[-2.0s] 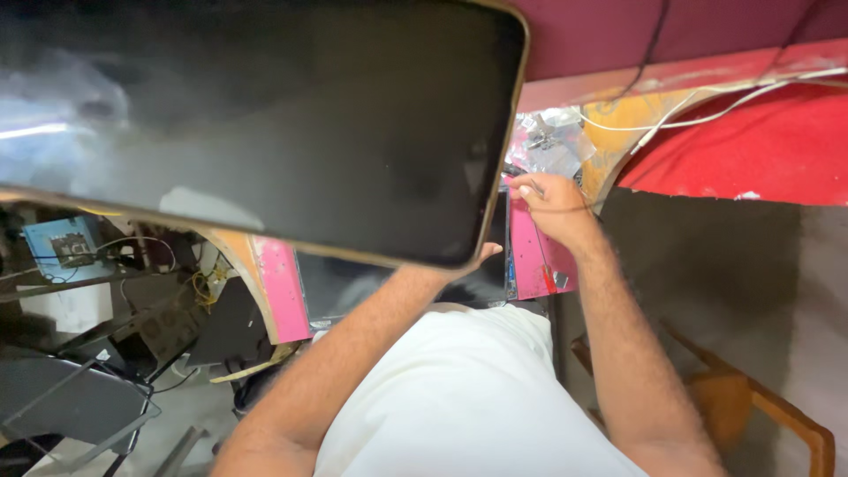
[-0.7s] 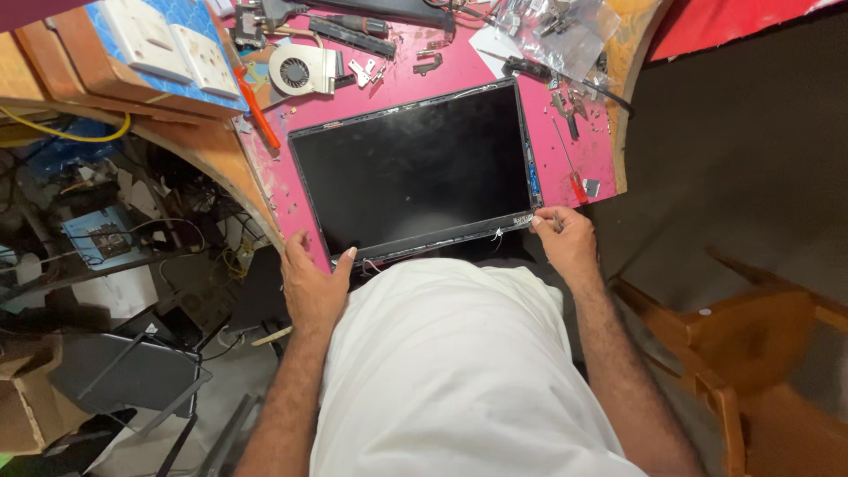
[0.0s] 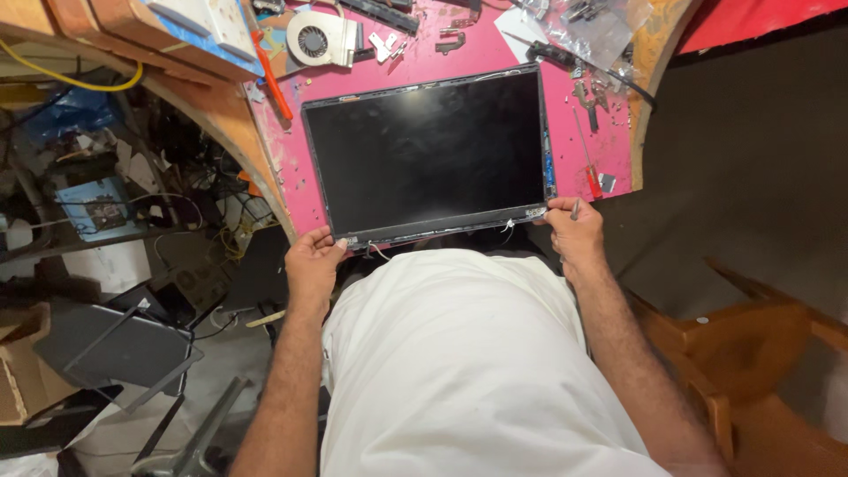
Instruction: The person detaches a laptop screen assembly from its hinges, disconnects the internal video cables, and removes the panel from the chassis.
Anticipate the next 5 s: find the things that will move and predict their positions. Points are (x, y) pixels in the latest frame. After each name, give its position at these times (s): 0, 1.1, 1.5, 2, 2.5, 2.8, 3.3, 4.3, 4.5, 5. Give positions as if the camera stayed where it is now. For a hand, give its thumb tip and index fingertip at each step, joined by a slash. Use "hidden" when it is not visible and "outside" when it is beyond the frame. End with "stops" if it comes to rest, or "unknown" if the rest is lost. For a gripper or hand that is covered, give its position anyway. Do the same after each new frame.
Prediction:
black laptop screen panel: (428, 156) (434, 131) (435, 131) (434, 138) (439, 142) (446, 145) (449, 147) (435, 150) (434, 149) (430, 141)
dark metal tweezers: (575, 209) (579, 188) (548, 201) (566, 188) hidden hidden hidden hidden hidden hidden
left hand: (343, 242)/(333, 226) (367, 234)/(356, 225) (365, 236)/(358, 226) (369, 237)/(361, 227) (372, 239)/(364, 228) (375, 239)/(363, 226) (377, 237)/(366, 225) (496, 206)/(495, 199) (497, 207)/(492, 200) (520, 199)/(518, 182)
right hand: (548, 214)/(551, 204) (559, 182)/(557, 176) (523, 190)/(528, 200) (550, 179)/(554, 170) (564, 181)/(553, 179) (563, 189)/(558, 182) (565, 200)/(556, 189) (551, 196)/(549, 191) (552, 197)/(548, 190) (542, 210)/(538, 203)

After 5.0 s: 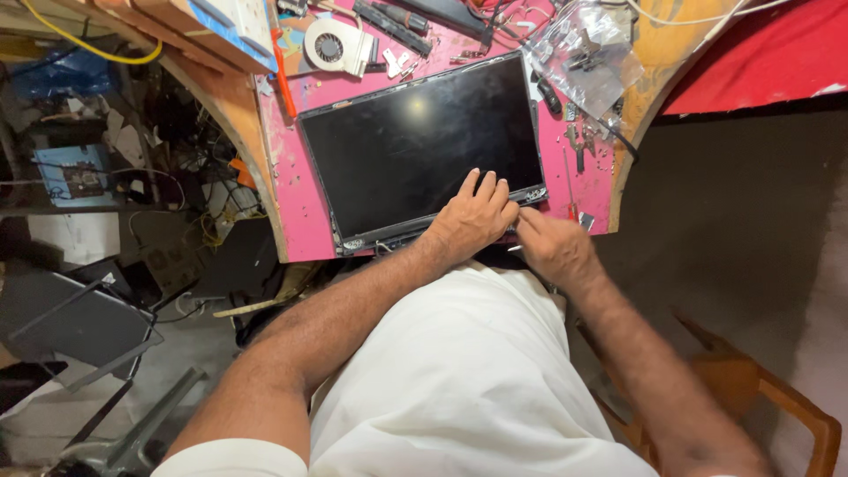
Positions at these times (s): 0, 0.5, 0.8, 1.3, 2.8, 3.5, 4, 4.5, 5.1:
black laptop screen panel: (424, 152) (419, 154) (423, 149) (443, 151) (426, 156) (434, 158) stops
left hand: (504, 217)/(503, 201) (500, 219)/(515, 198) (497, 221)/(514, 200) (472, 205)/(487, 159) (432, 151)/(413, 85) (428, 142)/(415, 85) (435, 149)/(430, 81) (434, 136)/(429, 76) (430, 133)/(427, 79)
right hand: (523, 231)/(519, 223) (496, 240)/(496, 233) (495, 241)/(495, 238) (500, 247)/(490, 211) (537, 213)/(532, 205) (556, 216)/(555, 208) (553, 216)/(560, 207) (555, 212)/(563, 204) (561, 224)/(563, 219)

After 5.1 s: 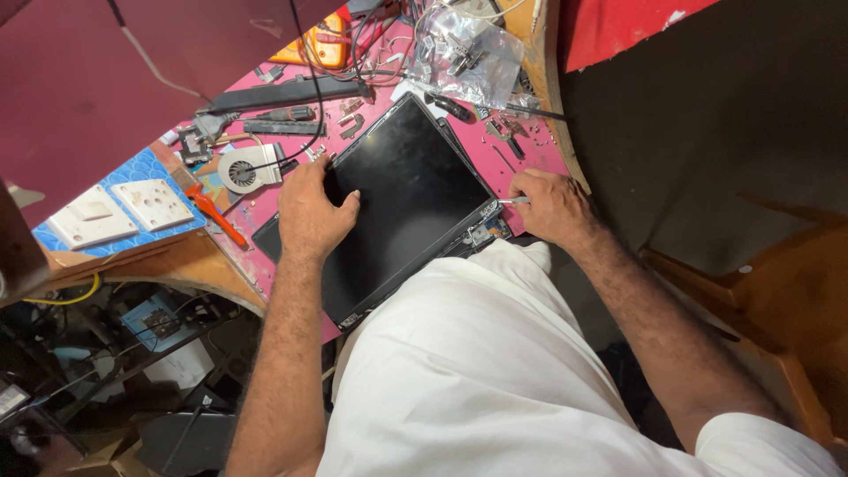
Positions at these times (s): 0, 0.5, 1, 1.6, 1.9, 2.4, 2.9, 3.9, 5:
left hand: (356, 196)/(325, 157) (357, 197)/(325, 159) (357, 201)/(326, 161) (358, 203)/(328, 159) (358, 199)/(327, 154) (353, 204)/(332, 155) (355, 205)/(335, 157) (361, 211)/(343, 166) (360, 215)/(338, 169)
right hand: (520, 198)/(519, 193) (515, 209)/(511, 204) (509, 208)/(507, 205) (504, 197)/(501, 194) (521, 189)/(518, 186) (511, 195)/(511, 198) (514, 193)/(511, 196) (497, 198)/(495, 198) (506, 183)/(499, 184)

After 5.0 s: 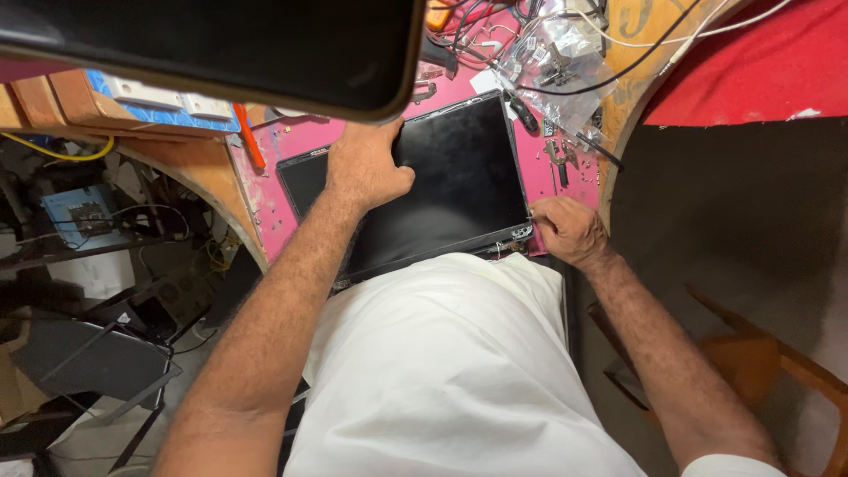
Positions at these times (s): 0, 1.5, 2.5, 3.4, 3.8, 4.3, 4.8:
dark metal tweezers: (539, 219) (541, 244) (540, 238) (537, 234) (541, 233) (539, 234) (566, 222)
left hand: (399, 175)/(398, 121) (527, 251)/(524, 242) (483, 263)/(479, 146) (524, 251)/(515, 247) (525, 248)/(519, 236) (528, 248)/(528, 216) (525, 240)/(536, 208)
right hand: (541, 213)/(537, 210) (551, 243)/(543, 237) (542, 235)/(537, 233) stops

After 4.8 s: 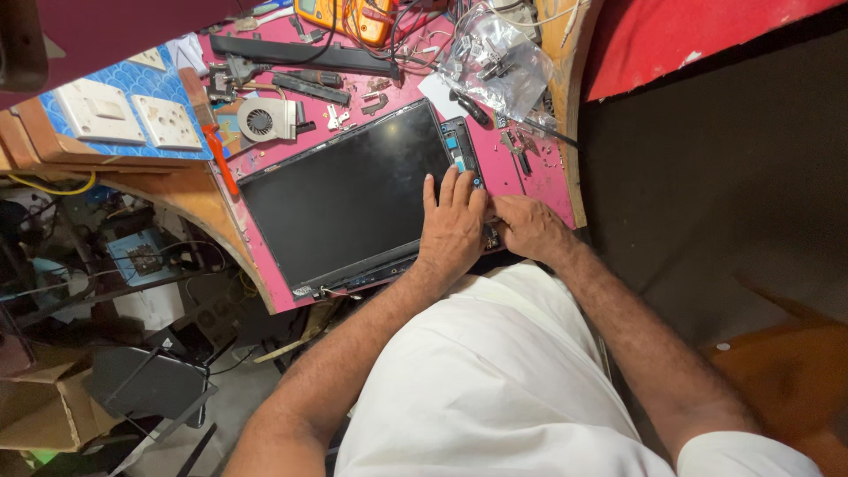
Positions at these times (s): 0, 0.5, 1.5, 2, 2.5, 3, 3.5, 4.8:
black laptop screen panel: (355, 196) (351, 198) (348, 189) (352, 197) (350, 200) (351, 199) (376, 194) (376, 202)
dark metal tweezers: (513, 202) (535, 184) (517, 163) stops
left hand: (481, 228)/(481, 195) (483, 229)/(480, 188) (353, 181)/(327, 137) (343, 192)/(299, 149) (338, 187)/(299, 156) (303, 146)/(297, 154) (392, 108)/(382, 119) (427, 101)/(420, 112)
right hand: (499, 217)/(488, 213) (497, 209)/(490, 195) (478, 227)/(471, 219) (473, 235)/(478, 222) (465, 231)/(472, 222) (471, 228)/(476, 228) (496, 223)/(499, 221) (492, 232)/(500, 231)

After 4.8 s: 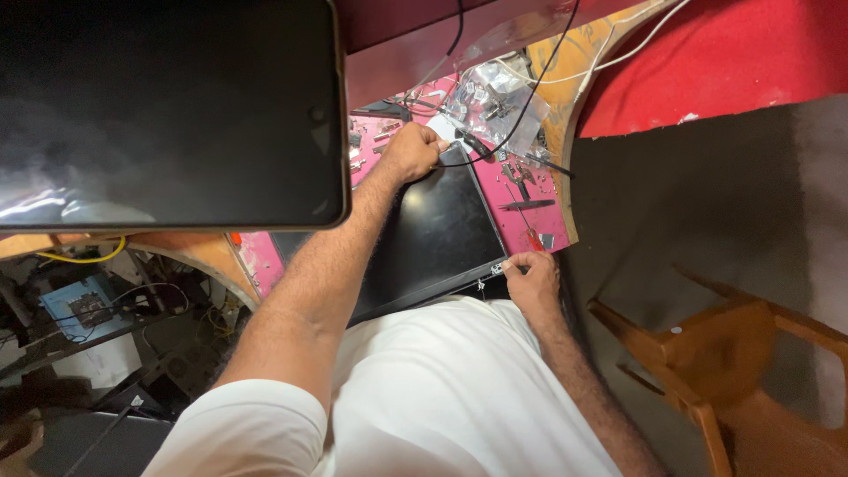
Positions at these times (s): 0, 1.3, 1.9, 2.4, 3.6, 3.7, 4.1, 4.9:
black laptop screen panel: (395, 236) (392, 237) (396, 225) (394, 219) (393, 221) (392, 221) (386, 222) (378, 218)
right hand: (505, 264)/(512, 263) (500, 265)/(505, 268) (496, 265)/(495, 261) (482, 252)/(483, 252) (489, 264)/(490, 271) (488, 263)/(489, 270) (484, 264)/(487, 269) (477, 258)/(483, 250)

